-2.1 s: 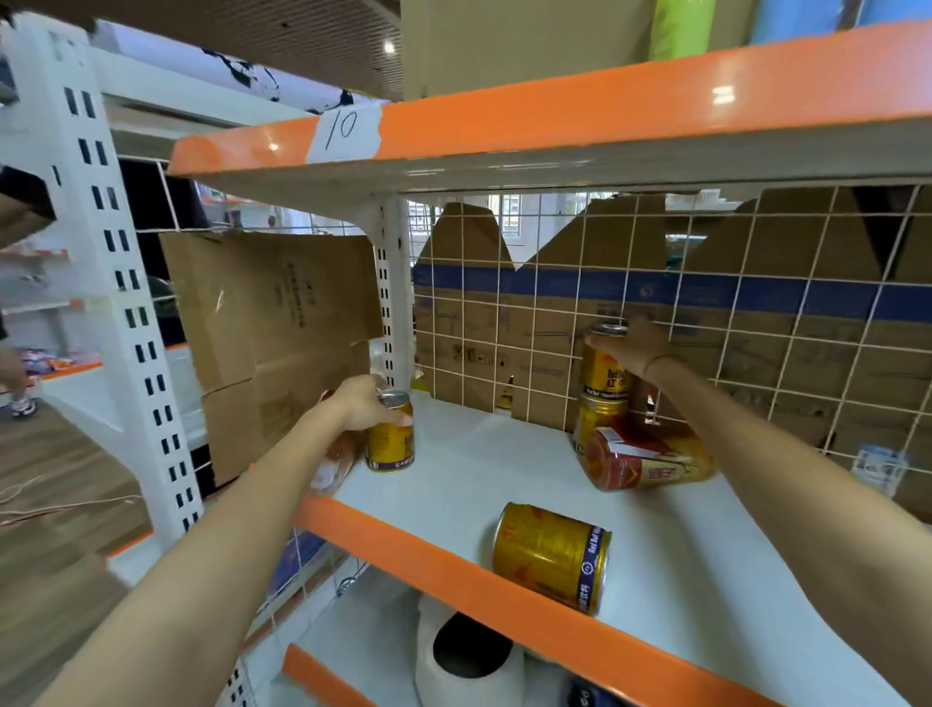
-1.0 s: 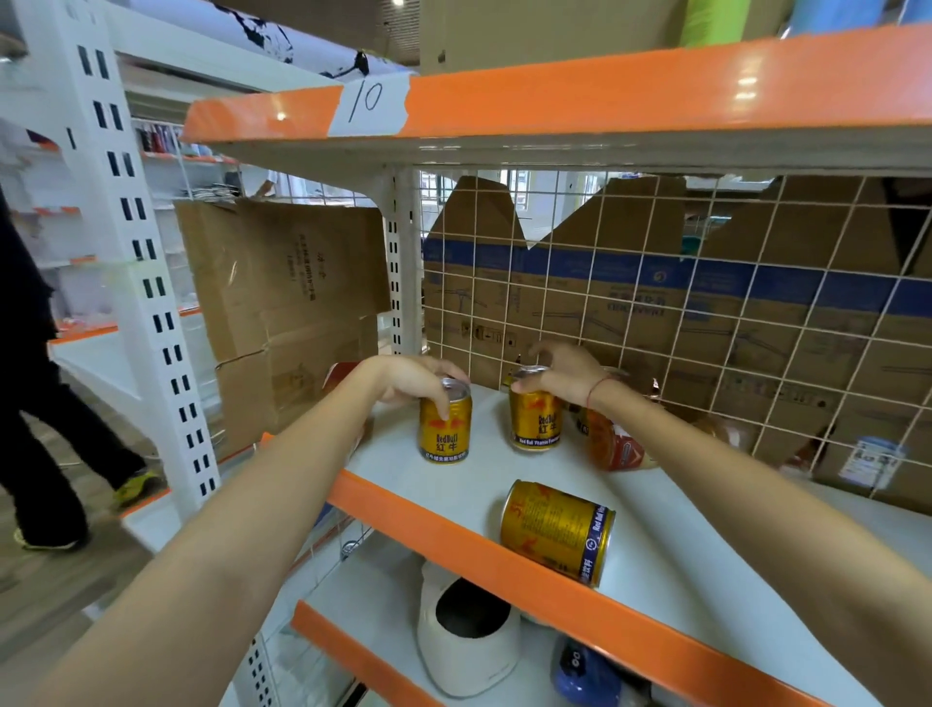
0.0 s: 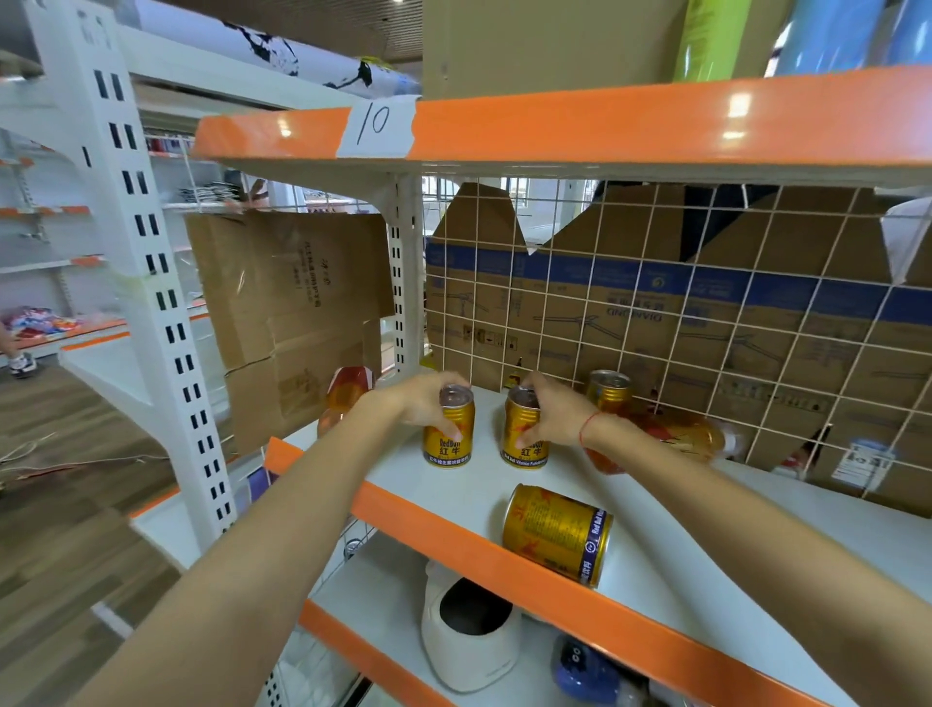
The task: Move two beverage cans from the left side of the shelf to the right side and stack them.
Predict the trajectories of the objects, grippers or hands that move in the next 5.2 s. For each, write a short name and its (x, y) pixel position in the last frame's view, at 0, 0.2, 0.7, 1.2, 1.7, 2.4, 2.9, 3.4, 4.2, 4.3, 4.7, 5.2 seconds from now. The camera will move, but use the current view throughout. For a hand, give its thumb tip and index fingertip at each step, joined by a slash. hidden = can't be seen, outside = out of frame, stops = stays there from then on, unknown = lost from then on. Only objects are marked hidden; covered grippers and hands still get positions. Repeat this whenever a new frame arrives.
gold Red Bull can: (449, 427) (450, 429) (449, 425) (558, 503) (850, 706) hidden hidden hidden hidden hidden hidden hidden
gold Red Bull can: (526, 427) (527, 426) (576, 418) (744, 516) outside hidden hidden hidden hidden hidden hidden hidden
left hand: (460, 436)/(467, 385) (461, 451)/(465, 387) (469, 448)/(465, 369) (585, 542)/(585, 424) outside/(895, 599) unknown
right hand: (514, 447)/(521, 389) (517, 448)/(525, 386) (563, 438)/(574, 357) (714, 539)/(730, 422) outside unknown

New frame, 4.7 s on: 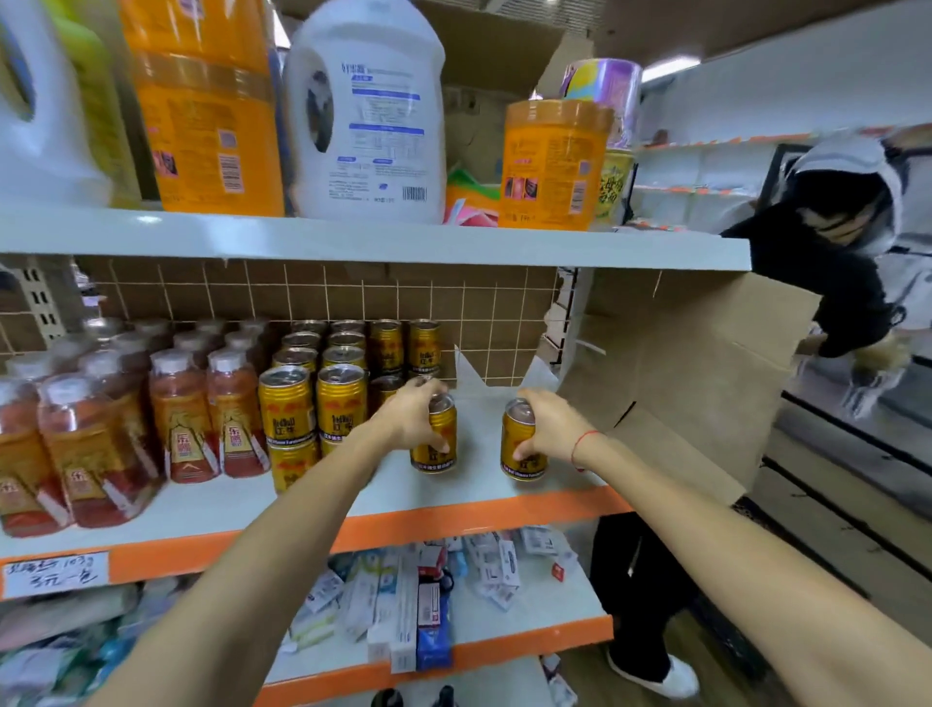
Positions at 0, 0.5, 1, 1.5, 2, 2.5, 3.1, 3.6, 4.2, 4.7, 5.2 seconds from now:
gold Red Bull can: (434, 433) (422, 419) (417, 400) (404, 368) (390, 360) stops
gold Red Bull can: (524, 440) (501, 430) (490, 422) (468, 385) (451, 368) (450, 360) (433, 362) stops
left hand: (448, 446)/(446, 385) (436, 432)/(434, 375) (429, 412)/(430, 359) (413, 382)/(417, 330) (398, 374)/(399, 324) (395, 375)/(404, 329) (409, 343)/(403, 326) (406, 337)/(399, 327) stops
right hand: (508, 456)/(517, 392) (486, 444)/(495, 384) (476, 435)/(486, 376) (458, 396)/(463, 345) (440, 376)/(442, 342) (440, 368)/(441, 332) (423, 369)/(427, 330) (418, 352)/(419, 335) stops

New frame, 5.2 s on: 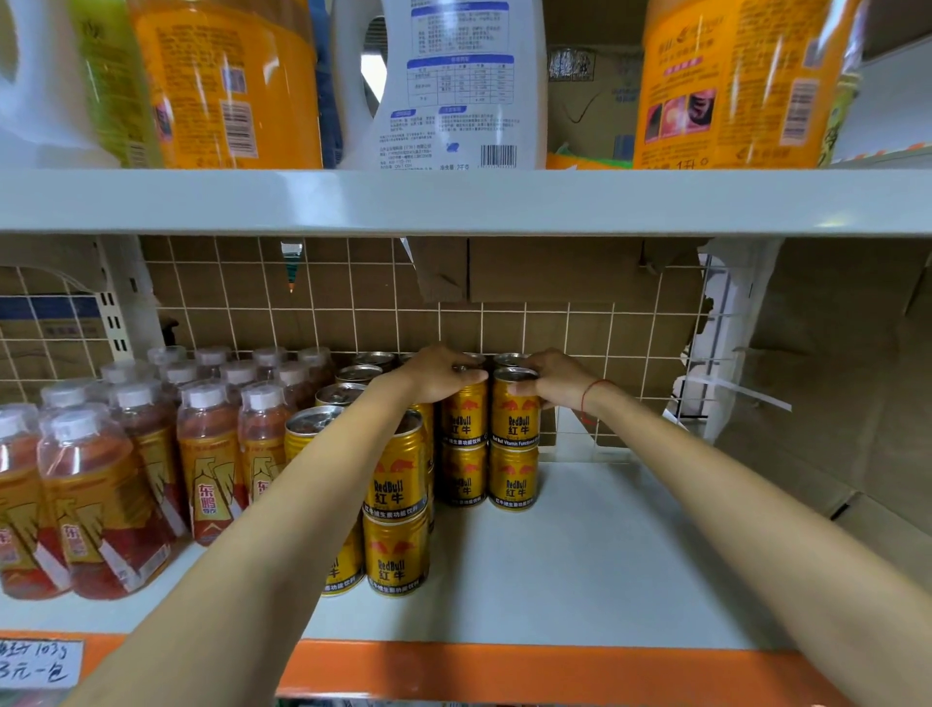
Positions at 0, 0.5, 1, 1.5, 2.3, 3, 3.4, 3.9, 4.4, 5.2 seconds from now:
left hand: (487, 370)/(480, 358) (487, 371)/(478, 358) (490, 399)/(472, 350) (441, 453)/(417, 381) outside unknown
right hand: (505, 386)/(509, 375) (506, 388)/(510, 371) (493, 413)/(495, 376) (460, 467)/(479, 394) outside outside outside outside outside outside

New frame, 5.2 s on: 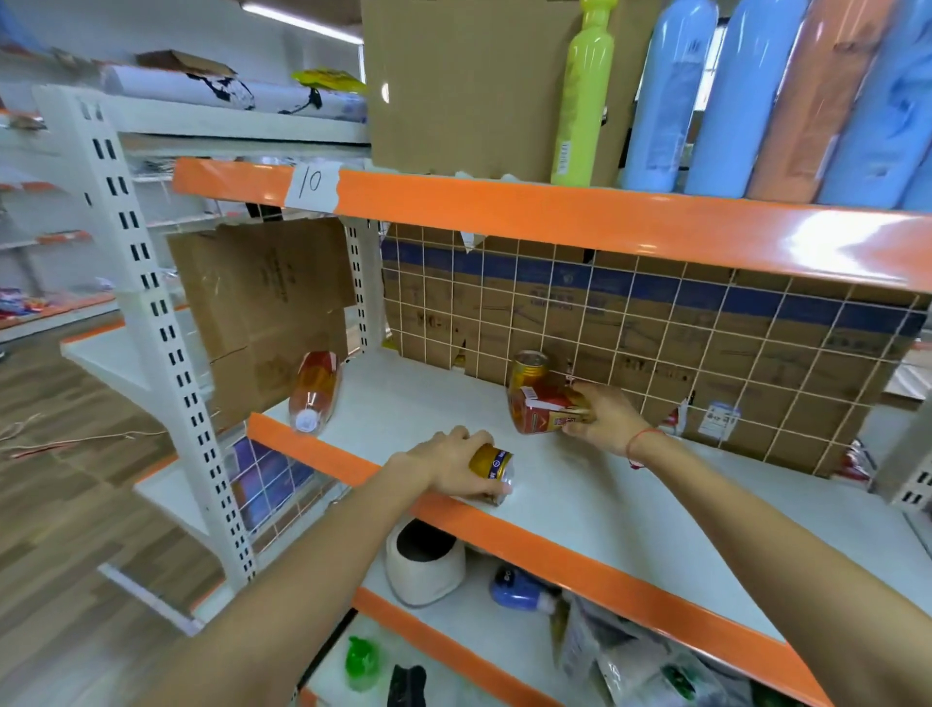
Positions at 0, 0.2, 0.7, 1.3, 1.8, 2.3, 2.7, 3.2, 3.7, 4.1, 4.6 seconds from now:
gold Red Bull can: (488, 469) (483, 465) (434, 435) (436, 431) (422, 404) (418, 404) (418, 405) (421, 405) (433, 416) (487, 434) (568, 464)
gold Red Bull can: (529, 375) (529, 375) (529, 375) (523, 378) (496, 389) (476, 407) (481, 411) (481, 412) (502, 420) (575, 442) (689, 514)
left hand: (507, 489)/(492, 442) (494, 484)/(492, 442) (443, 420)/(447, 411) (448, 396)/(420, 421) (427, 389)/(423, 385) (425, 396)/(424, 376) (425, 392)/(424, 374) (438, 427)/(431, 366) (446, 436)/(442, 377) (506, 457)/(498, 394) (590, 504)/(586, 417)
right hand: (559, 425)/(566, 392) (542, 410)/(549, 377) (503, 389)/(534, 361) (499, 367)/(541, 352) (484, 377)/(501, 358) (468, 393)/(468, 374) (487, 411)/(472, 377) (462, 425)/(475, 379) (490, 437)/(495, 385) (558, 460)/(566, 395) (665, 528)/(692, 448)

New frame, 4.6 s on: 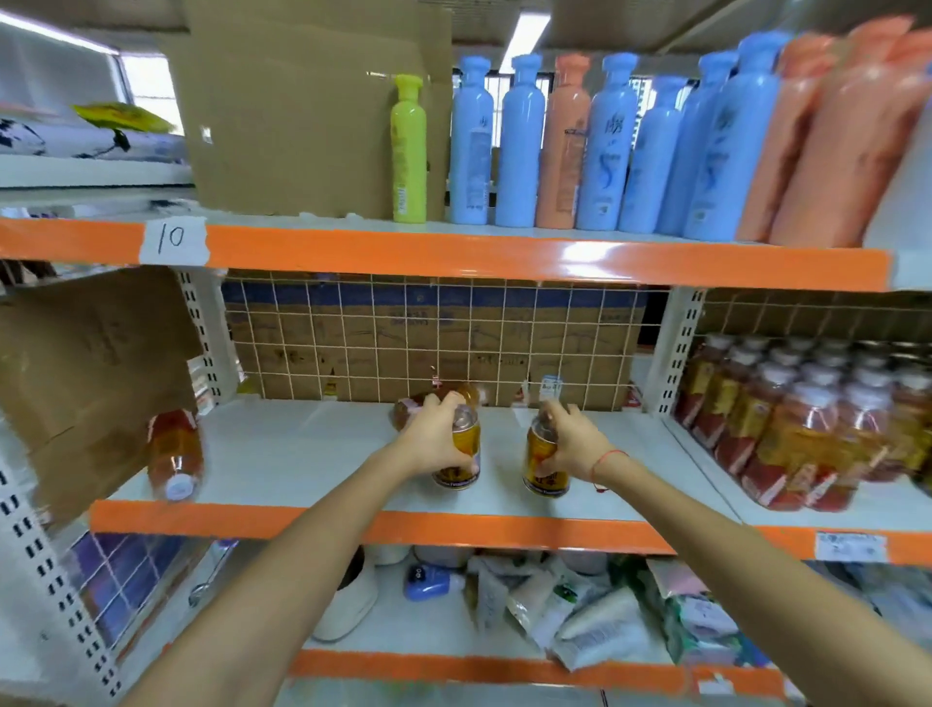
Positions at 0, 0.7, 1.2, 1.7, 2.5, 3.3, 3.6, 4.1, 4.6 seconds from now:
gold Red Bull can: (459, 446) (769, 564) outside outside outside outside outside outside outside
gold Red Bull can: (548, 456) outside outside outside outside outside outside outside outside
left hand: (482, 470)/(464, 405) (804, 616)/(793, 521) outside outside outside outside outside outside outside
right hand: (535, 470)/(540, 409) (931, 670)/outside outside outside outside outside outside outside outside

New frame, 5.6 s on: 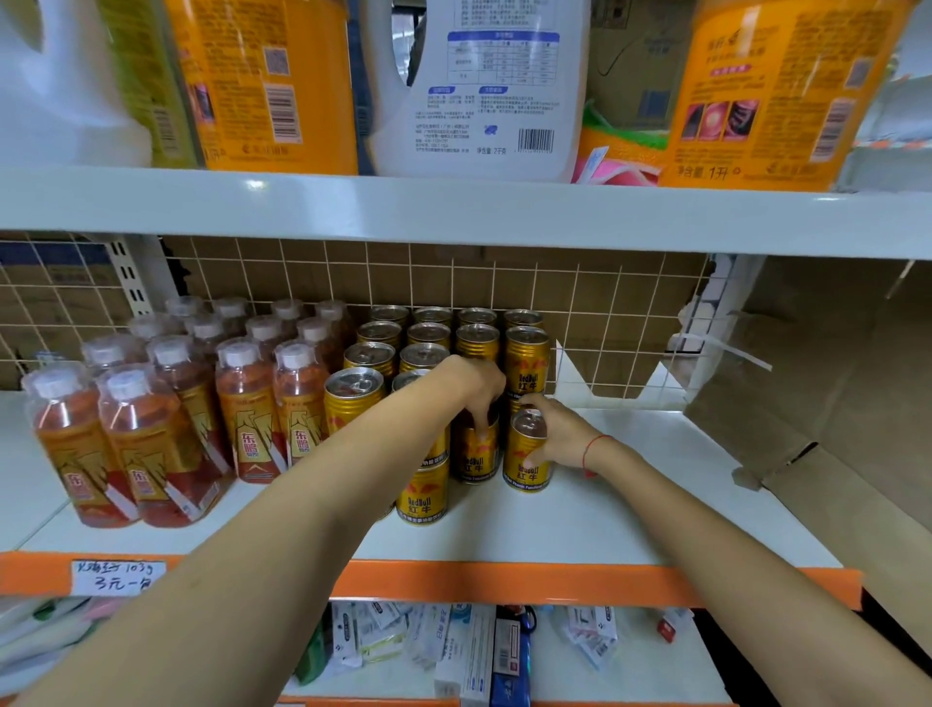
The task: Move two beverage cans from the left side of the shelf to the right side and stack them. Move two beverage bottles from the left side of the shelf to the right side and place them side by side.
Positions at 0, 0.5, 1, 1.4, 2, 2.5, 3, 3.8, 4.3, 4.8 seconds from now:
gold Red Bull can: (475, 445) (474, 444) (474, 444) (475, 445) (474, 445) (475, 448) (478, 460) (485, 487) hidden hidden
left hand: (490, 433)/(490, 398) (496, 426)/(486, 401) (495, 426)/(485, 401) (494, 427)/(486, 402) (495, 427)/(490, 398) (493, 421)/(491, 406) (535, 468)/(540, 384) outside/(135, 592) outside outside
right hand: (523, 465)/(520, 399) (523, 441)/(522, 406) (522, 443)/(526, 400) (521, 443)/(527, 399) (521, 444)/(526, 399) (520, 445)/(530, 385) (549, 472)/(560, 393) (269, 660)/(254, 528) outside outside

